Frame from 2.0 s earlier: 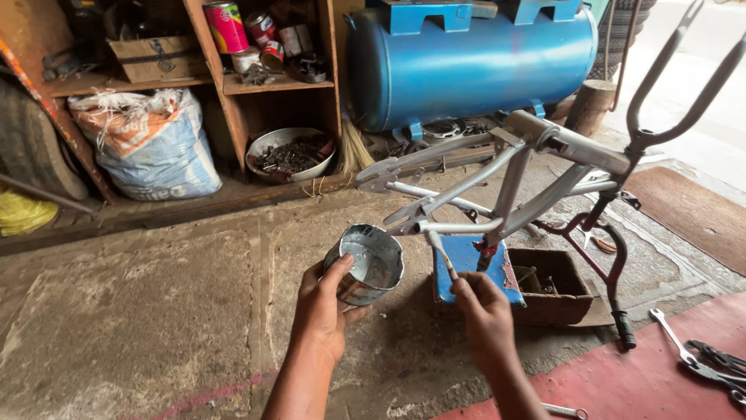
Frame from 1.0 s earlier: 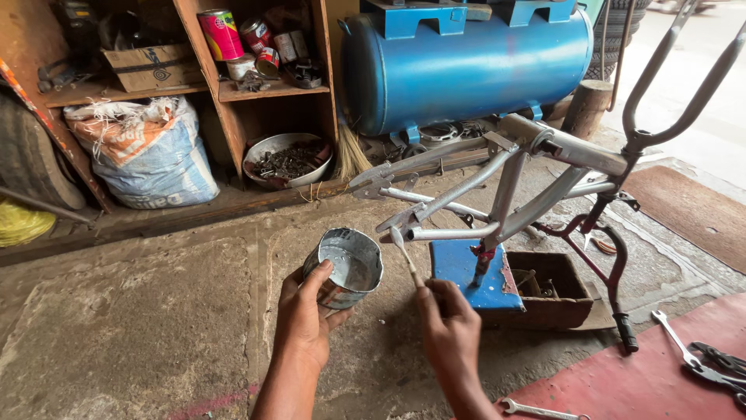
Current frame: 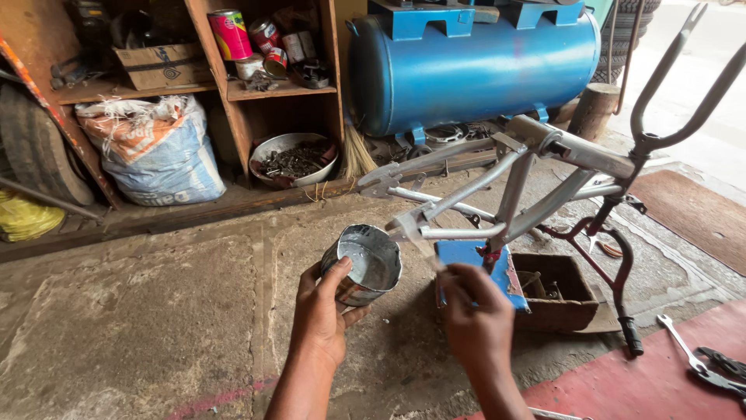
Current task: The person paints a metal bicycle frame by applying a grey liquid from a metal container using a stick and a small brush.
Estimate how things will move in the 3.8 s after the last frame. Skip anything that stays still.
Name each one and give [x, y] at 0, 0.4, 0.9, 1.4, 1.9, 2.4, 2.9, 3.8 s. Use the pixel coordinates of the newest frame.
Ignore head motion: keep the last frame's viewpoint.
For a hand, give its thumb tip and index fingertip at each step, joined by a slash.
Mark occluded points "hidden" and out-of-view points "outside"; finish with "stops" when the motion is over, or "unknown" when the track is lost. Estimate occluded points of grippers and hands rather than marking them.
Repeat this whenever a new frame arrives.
open metal paint tin: [362, 265] [362, 266] [358, 265] [363, 266] [372, 270] [373, 270] [398, 273] [406, 276]
paint-covered toothbrush: [429, 253] [423, 267] [413, 274] [459, 259] [449, 273] [443, 273] [488, 267] [512, 261]
left hand: [346, 263]/[332, 260] [345, 262]/[332, 262] [339, 262]/[331, 258] [344, 263]/[334, 261] [351, 265]/[346, 263] [352, 266]/[348, 264] [376, 267]/[374, 265] [385, 268]/[379, 272]
right hand: [446, 276]/[448, 269] [431, 295]/[429, 286] [409, 304]/[406, 292] [467, 289]/[462, 278] [451, 300]/[442, 293] [465, 280]/[463, 270] [497, 284]/[494, 276] [512, 281]/[508, 273]

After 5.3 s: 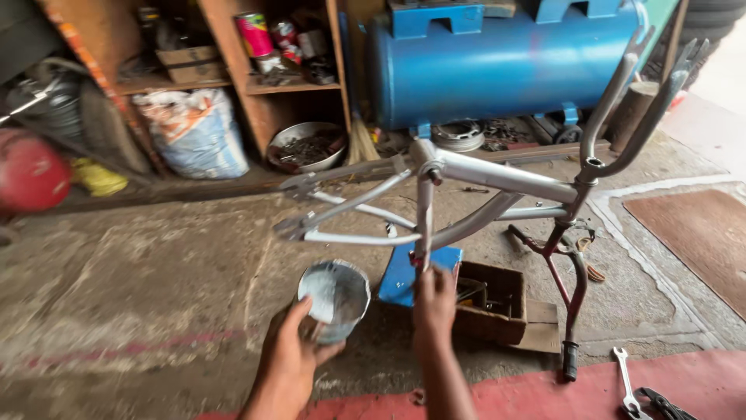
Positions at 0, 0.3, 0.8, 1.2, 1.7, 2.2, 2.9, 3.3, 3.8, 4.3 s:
open metal paint tin: [333, 300] [301, 289] [240, 292] [271, 294] [346, 253] [344, 237] [385, 236] [418, 226] [461, 239] [466, 233]
paint-covered toothbrush: [423, 259] [406, 253] [341, 268] [477, 211] [462, 160] [409, 127] [489, 139] [544, 200] [506, 220] [514, 223]
left hand: [305, 300]/[318, 300] [265, 289]/[286, 287] [196, 298]/[228, 294] [234, 294]/[256, 294] [312, 246]/[336, 254] [308, 236]/[322, 246] [351, 230]/[366, 238] [388, 213]/[395, 221] [447, 230]/[432, 236] [450, 226]/[435, 231]
right hand: [427, 269]/[422, 266] [405, 282]/[407, 269] [340, 297]/[345, 278] [471, 248]/[474, 235] [481, 189]/[481, 175] [427, 148]/[424, 133] [513, 160]/[504, 144] [546, 214]/[534, 201] [537, 226]/[527, 219] [537, 227]/[532, 222]

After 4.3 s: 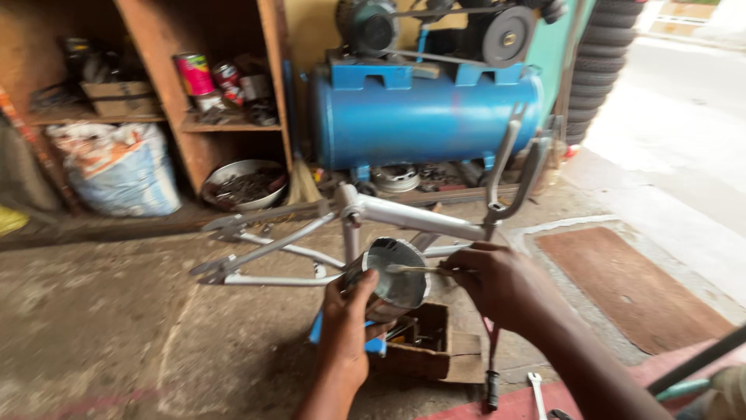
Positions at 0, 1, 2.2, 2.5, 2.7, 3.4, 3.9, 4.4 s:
open metal paint tin: [388, 279] [456, 265] [488, 231] [482, 229] [482, 221] [475, 222] stops
paint-covered toothbrush: [429, 270] [501, 239] [529, 232] [539, 239] [544, 226] [538, 218] [566, 170] [537, 223]
left hand: [371, 273]/[361, 276] [439, 257]/[426, 252] [487, 229]/[457, 226] [469, 219]/[454, 227] [460, 207]/[460, 221] [459, 206]/[443, 222] [460, 206]/[448, 223] [457, 205]/[442, 226]
right hand: [448, 274]/[445, 268] [525, 246]/[516, 241] [552, 238]/[547, 234] [561, 247]/[556, 243] [563, 242]/[553, 235] [548, 219]/[545, 219] [583, 178]/[580, 175] [552, 221]/[546, 222]

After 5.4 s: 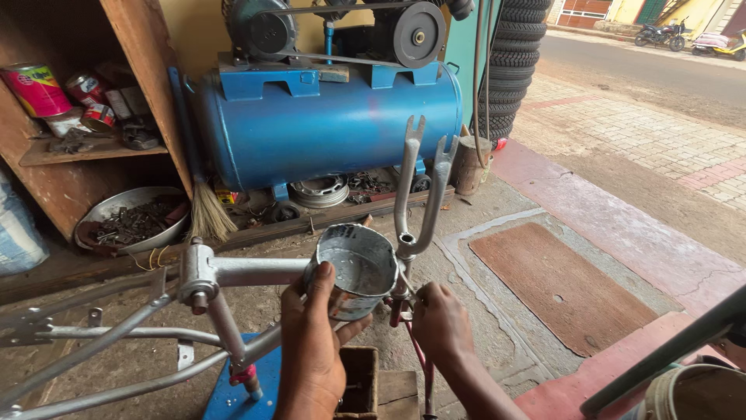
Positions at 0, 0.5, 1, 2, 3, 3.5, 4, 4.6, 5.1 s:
open metal paint tin: [353, 271] [352, 269] [359, 275] [436, 299] [258, 349] [71, 354] [53, 357] [73, 355] [191, 337]
paint-covered toothbrush: [409, 286] [411, 273] [439, 277] [507, 288] [313, 329] [261, 321] [246, 310] [283, 301] [374, 296]
left hand: [324, 261]/[321, 277] [325, 265]/[326, 270] [331, 266]/[331, 279] [402, 285]/[416, 290] [238, 360]/[212, 350] outside/[22, 372] outside outside/[14, 367] [120, 353]/[163, 332]
right hand: [419, 300]/[422, 304] [416, 294]/[419, 291] [493, 243]/[493, 235] [498, 284]/[481, 302] [341, 343]/[345, 332] [263, 354]/[260, 345] [236, 333]/[239, 325] [270, 322]/[274, 314] [365, 320]/[366, 313]

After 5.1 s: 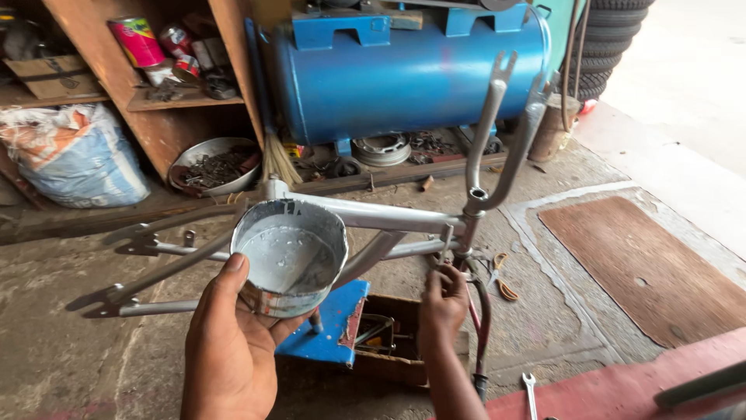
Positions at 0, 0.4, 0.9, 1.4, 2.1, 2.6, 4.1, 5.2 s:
open metal paint tin: [288, 257] [311, 238] [338, 237] [353, 243] [353, 244] [334, 256] [338, 263] [217, 263]
paint-covered toothbrush: [443, 253] [417, 278] [401, 274] [446, 266] [434, 274] [373, 310] [382, 306] [293, 341]
left hand: [235, 258]/[263, 250] [261, 240]/[283, 231] [296, 239]/[310, 230] [316, 242]/[325, 237] [317, 244]/[325, 241] [291, 258]/[304, 246] [298, 269]/[309, 255] [146, 282]/[180, 254]
right hand: [432, 275]/[434, 269] [419, 290]/[421, 285] [413, 277]/[412, 274] [450, 284]/[454, 276] [434, 296]/[434, 291] [374, 303]/[376, 299] [392, 288]/[383, 290] [291, 328]/[295, 326]

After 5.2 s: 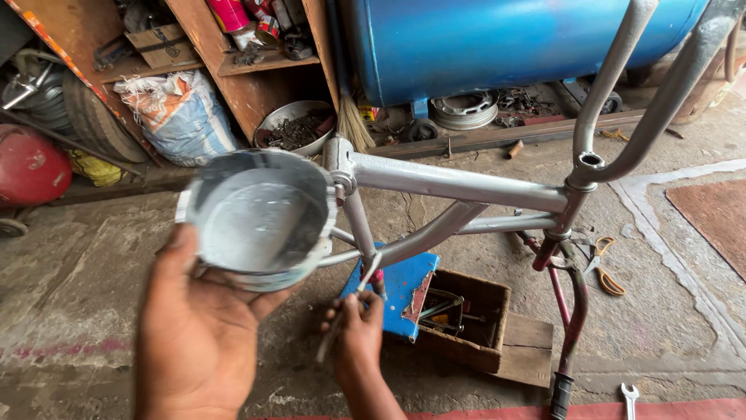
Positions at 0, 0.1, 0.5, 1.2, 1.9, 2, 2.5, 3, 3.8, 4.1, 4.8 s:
open metal paint tin: [259, 218] [208, 220] [151, 232] [181, 244] [218, 260] [207, 281] [244, 311] [351, 295] [740, 219] outside outside
paint-covered toothbrush: [350, 306] [318, 303] [328, 296] [339, 293] [362, 222] [345, 218] [341, 226] [484, 204] outside outside outside
left hand: [179, 233]/[224, 206] [118, 233]/[170, 198] [49, 258]/[110, 215] [85, 262]/[151, 224] [159, 259]/[181, 254] [151, 280]/[163, 260] [209, 308]/[205, 306] [298, 277]/[330, 289] [587, 301]/[559, 302] [584, 306]/[559, 311] [593, 289]/[571, 295]
right hand: [348, 292]/[353, 291] [325, 278]/[333, 270] [332, 286]/[334, 285] [342, 286]/[344, 283] [384, 255]/[381, 237] [375, 246]/[366, 225] [379, 244]/[372, 223] [463, 255]/[475, 253] outside outside outside

